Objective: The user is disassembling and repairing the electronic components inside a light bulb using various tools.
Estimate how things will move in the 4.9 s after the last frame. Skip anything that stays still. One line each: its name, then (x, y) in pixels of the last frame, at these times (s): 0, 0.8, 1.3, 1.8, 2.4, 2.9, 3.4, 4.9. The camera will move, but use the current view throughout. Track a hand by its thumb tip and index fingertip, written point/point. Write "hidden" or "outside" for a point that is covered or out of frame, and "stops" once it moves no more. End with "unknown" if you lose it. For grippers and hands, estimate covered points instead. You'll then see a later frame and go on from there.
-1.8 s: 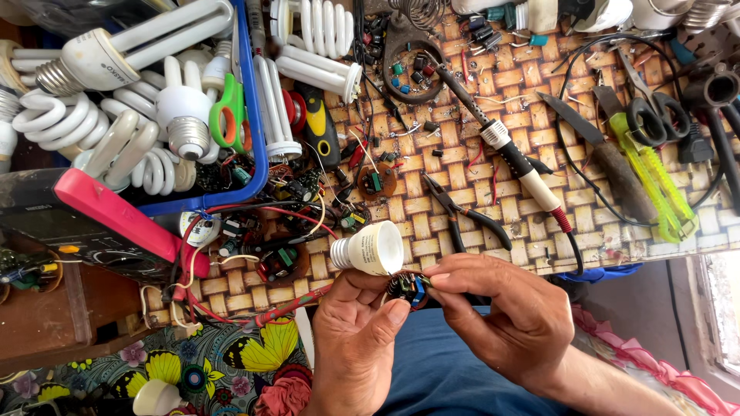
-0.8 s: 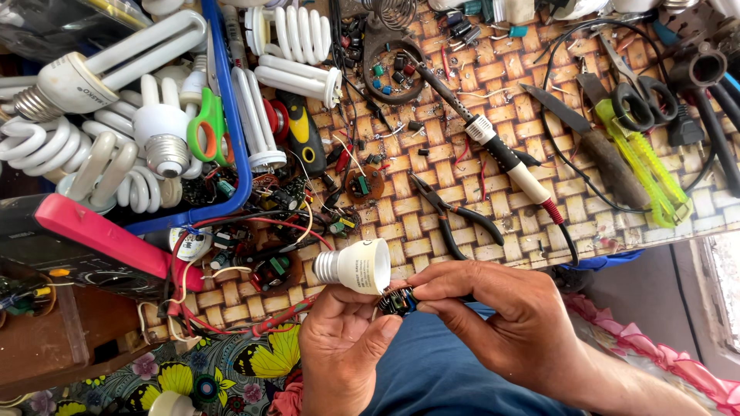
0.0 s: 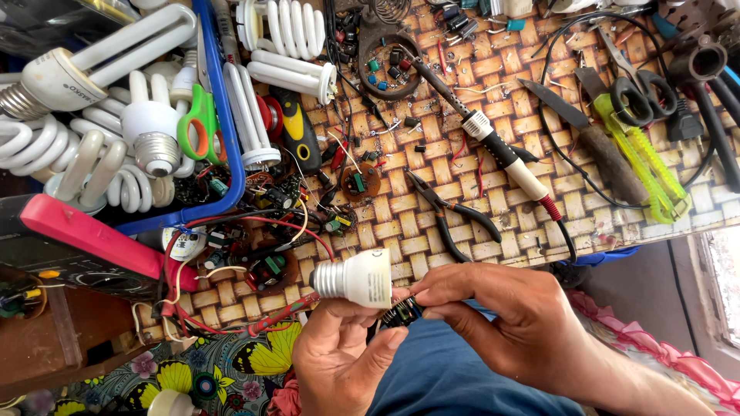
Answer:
white bulb base with wired circuit board: (373, 289) (381, 276) (381, 288) (384, 305) (390, 284) (389, 271) (384, 261) (386, 269)
left hand: (399, 334)/(380, 307) (396, 320)/(376, 299) (399, 330)/(381, 308) (408, 339)/(390, 303) (410, 330)/(393, 300) (402, 315)/(384, 294) (396, 300)/(381, 283) (375, 299)/(371, 264)
right hand: (437, 310)/(424, 301) (433, 303)/(426, 295) (438, 312)/(425, 300) (444, 320)/(434, 310) (445, 305)/(429, 292) (437, 289)/(430, 285) (435, 284)/(434, 277) (409, 277)/(409, 272)

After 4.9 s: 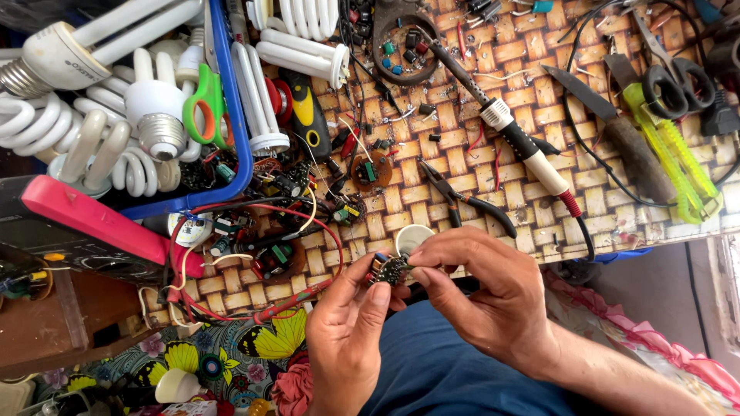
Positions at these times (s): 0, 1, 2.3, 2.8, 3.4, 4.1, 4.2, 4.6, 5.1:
white bulb base with wired circuit board: (395, 261) (397, 269) (402, 277) (403, 277) (402, 271) (382, 263) (375, 272) (362, 271) (368, 264)
tiny green component: hidden hidden hidden hidden hidden (426, 221) (419, 216) (406, 212) (406, 212)
left hand: (383, 291)/(379, 255) (383, 292)/(390, 255) (404, 306)/(390, 267) (401, 305)/(390, 267) (401, 296)/(391, 260) (363, 293)/(362, 257) (349, 300)/(344, 262) (335, 299)/(332, 262) (339, 270)/(346, 243)
right hand: (420, 271)/(419, 265) (415, 265)/(412, 258) (415, 275)/(420, 267) (415, 268)/(419, 267) (412, 265)/(417, 260) (434, 222)/(432, 222) (426, 218)/(427, 216) (481, 181)/(482, 176) (512, 146)/(526, 128)

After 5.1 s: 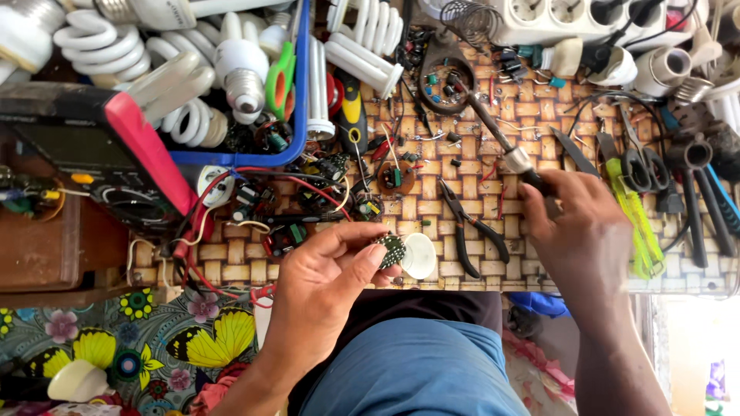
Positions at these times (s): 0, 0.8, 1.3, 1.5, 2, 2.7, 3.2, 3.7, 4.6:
white bulb base with wired circuit board: (404, 253) (397, 256) (394, 256) (392, 253) (403, 237) (395, 246) (390, 247) (388, 247) (394, 230)
soldering iron: (526, 171) (530, 266) (525, 264) (526, 261) (532, 251) (534, 255) (527, 256) (524, 258) (567, 262)
left hand: (378, 252)/(383, 232) (375, 242)/(385, 226) (374, 242)/(381, 225) (373, 237)/(383, 223) (384, 225)/(393, 215) (375, 234)/(383, 217) (370, 233)/(379, 217) (372, 237)/(378, 222) (390, 232)/(386, 212)
right hand: (527, 186)/(542, 173) (524, 277)/(551, 255) (518, 275)/(544, 255) (515, 273)/(540, 253) (522, 263)/(547, 244) (520, 267)/(548, 246) (517, 266)/(541, 247) (517, 270)/(542, 251) (551, 272)/(595, 261)

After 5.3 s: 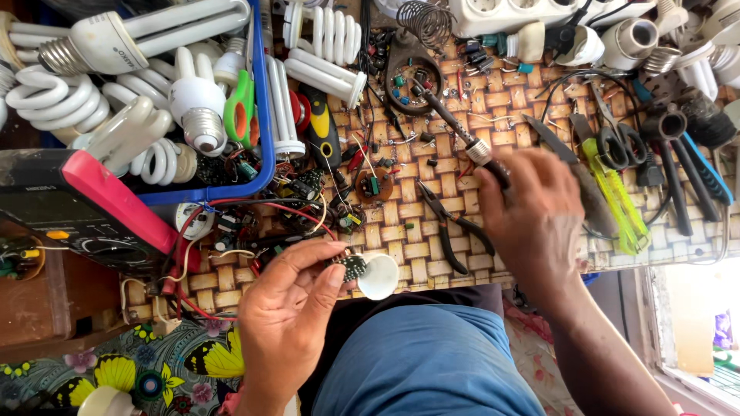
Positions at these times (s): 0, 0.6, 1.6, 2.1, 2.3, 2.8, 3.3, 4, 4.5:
white bulb base with wired circuit board: (367, 273) (402, 255) (395, 249) stops
soldering iron: (484, 158) (440, 89) stops
wooden-handled knife: (571, 163) (571, 163) (571, 163) (579, 139) hidden hidden hidden hidden hidden
small component with wire leads: hidden hidden (438, 147) (416, 126) (416, 132) hidden hidden hidden hidden
left hand: (339, 274)/(340, 253) (405, 253)/(396, 235) (427, 159)/(433, 146) (412, 140)/(403, 126) (419, 151)/(412, 138) (412, 152)/(408, 140) (398, 153)/(397, 136) (400, 147)/(402, 129) (407, 148)/(401, 130)
right hand: (480, 171)/(495, 154) (426, 205)/(431, 215) (503, 173)/(519, 144) (592, 149)/(590, 136) (516, 153)/(505, 133) (437, 139)/(401, 115) (439, 136)/(401, 109) (428, 145)/(396, 98) (423, 148)/(395, 97)

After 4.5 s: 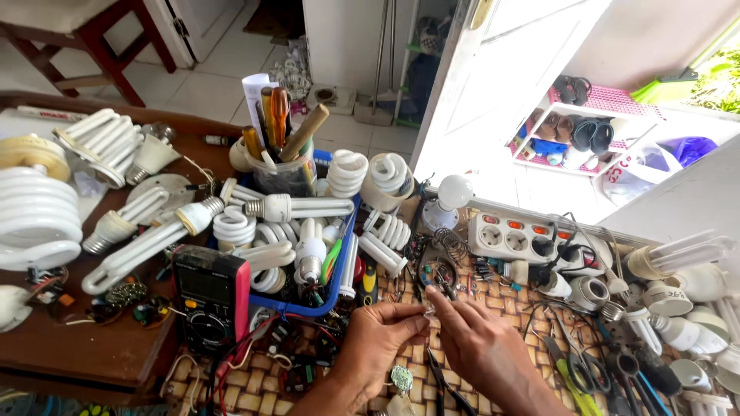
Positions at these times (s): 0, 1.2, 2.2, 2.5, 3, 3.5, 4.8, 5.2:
wooden-handled knife: hidden hidden (419, 294) (425, 315) stops
right hand: (440, 324)/(430, 288) (436, 328)/(422, 292) (443, 306)/(434, 282) (441, 327)/(430, 297) (443, 332)/(433, 301) (442, 330)/(434, 299) stops

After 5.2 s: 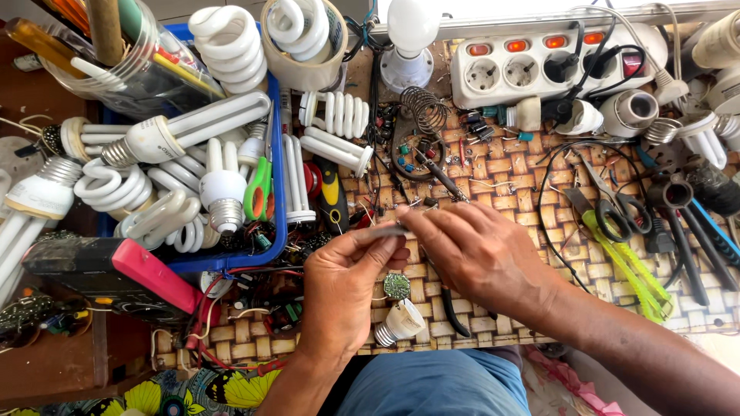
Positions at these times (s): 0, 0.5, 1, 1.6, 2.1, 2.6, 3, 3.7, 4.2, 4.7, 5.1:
wooden-handled knife: (395, 231) (399, 234) (403, 235) (409, 207) (416, 224) (402, 239) (411, 241) (485, 192) (570, 233) stops
small component with wire leads: hidden hidden hidden (402, 224) hidden hidden hidden (408, 231) (426, 244) (417, 258) (441, 265)
left hand: (397, 240)/(398, 226) (403, 236)/(401, 219) (403, 239)/(398, 222) (401, 236)/(393, 225) (404, 234)/(399, 222) (406, 238)/(402, 232) (407, 239)/(403, 231) (402, 240)/(399, 229) (424, 251)/(420, 242) (403, 257)/(411, 256) (403, 299)/(406, 273)
right hand: (427, 236)/(402, 210) (428, 242)/(405, 213) (436, 242)/(406, 212) (442, 237)/(424, 188) (440, 243)/(425, 204) (426, 255)/(409, 212) (434, 250)/(414, 212) (500, 208)/(492, 167) (482, 249)/(486, 238) (445, 295)/(419, 264) (444, 269)/(452, 266)

